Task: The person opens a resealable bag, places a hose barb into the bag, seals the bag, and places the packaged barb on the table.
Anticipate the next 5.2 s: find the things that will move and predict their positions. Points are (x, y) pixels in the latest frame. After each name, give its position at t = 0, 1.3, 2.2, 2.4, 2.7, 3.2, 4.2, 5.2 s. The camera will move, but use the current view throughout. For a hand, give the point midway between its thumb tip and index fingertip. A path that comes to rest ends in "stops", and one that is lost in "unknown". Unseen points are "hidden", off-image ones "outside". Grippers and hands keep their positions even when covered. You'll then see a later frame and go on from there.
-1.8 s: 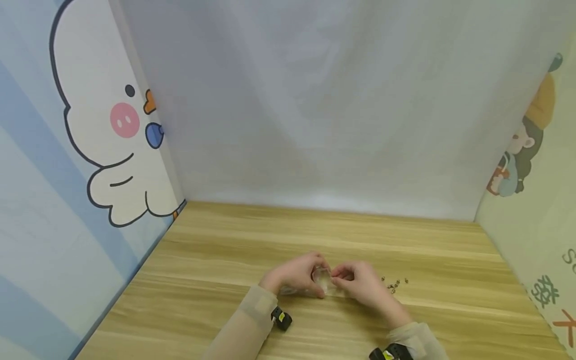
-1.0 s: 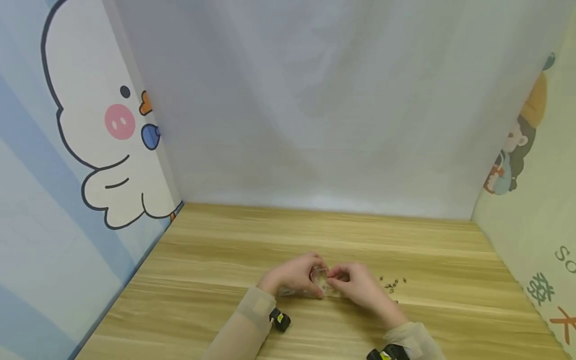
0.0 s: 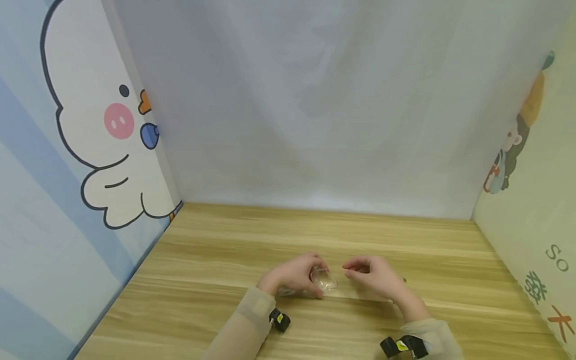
right hand: (338, 265) (394, 271) stops

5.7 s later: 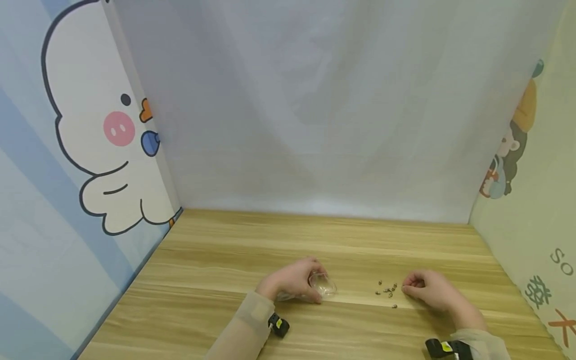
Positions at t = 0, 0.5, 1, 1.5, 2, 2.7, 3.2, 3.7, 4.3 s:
small metal hose barb: (402, 286) (402, 278) (375, 273) (345, 278) (340, 283) (338, 285) stops
right hand: (393, 282) (391, 274) (366, 269) (339, 274) (335, 278) (333, 279) stops

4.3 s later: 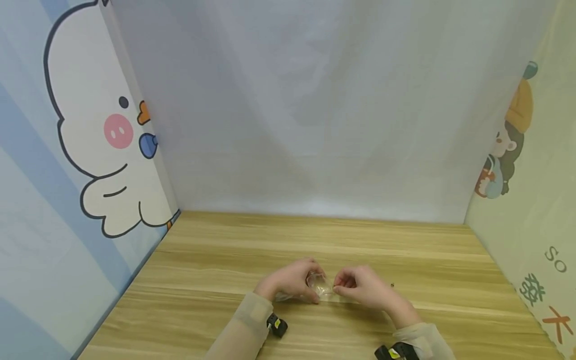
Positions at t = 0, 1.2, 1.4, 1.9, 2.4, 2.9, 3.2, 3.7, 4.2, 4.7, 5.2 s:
right hand: (329, 282) (326, 283) (327, 283) (327, 283) (327, 283) (326, 283) (326, 283) (322, 282) (320, 280) (321, 277) (358, 267)

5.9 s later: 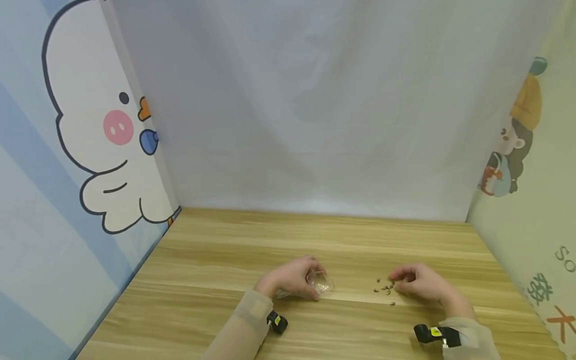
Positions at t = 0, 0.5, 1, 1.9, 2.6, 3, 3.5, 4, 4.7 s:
small metal hose barb: (393, 283) (394, 283) (394, 284) (397, 283) (397, 281) (396, 280) (392, 274) (388, 272) (375, 272)
right hand: (383, 278) (383, 280) (386, 281) (388, 279) (387, 277) (387, 274) (383, 271) (379, 270) (367, 269)

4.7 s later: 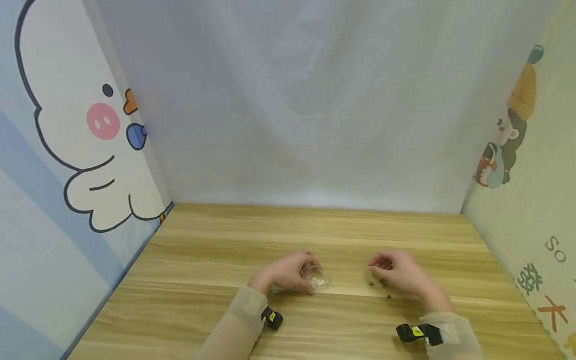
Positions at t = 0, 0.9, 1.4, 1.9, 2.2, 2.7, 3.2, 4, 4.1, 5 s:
small metal hose barb: (369, 267) (342, 275) (328, 277) (323, 279) (323, 278) (320, 278) (320, 276) (322, 273) (322, 274) hidden
right hand: (361, 263) (337, 272) (323, 271) (318, 274) (318, 273) (315, 274) (316, 271) (318, 269) (318, 269) (356, 255)

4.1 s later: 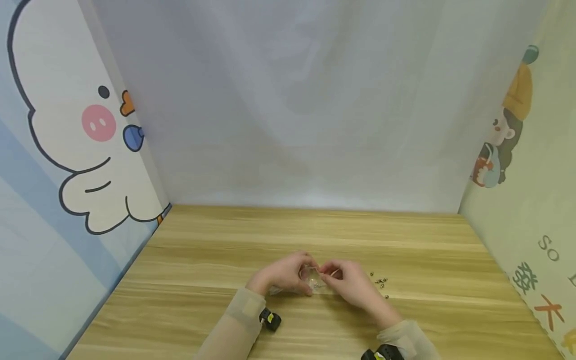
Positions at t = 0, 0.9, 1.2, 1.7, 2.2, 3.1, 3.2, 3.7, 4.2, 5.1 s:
right hand: (316, 269) (354, 255) (362, 261) (376, 274) (375, 276) (375, 276) (375, 276) (375, 277) (376, 276) (379, 273)

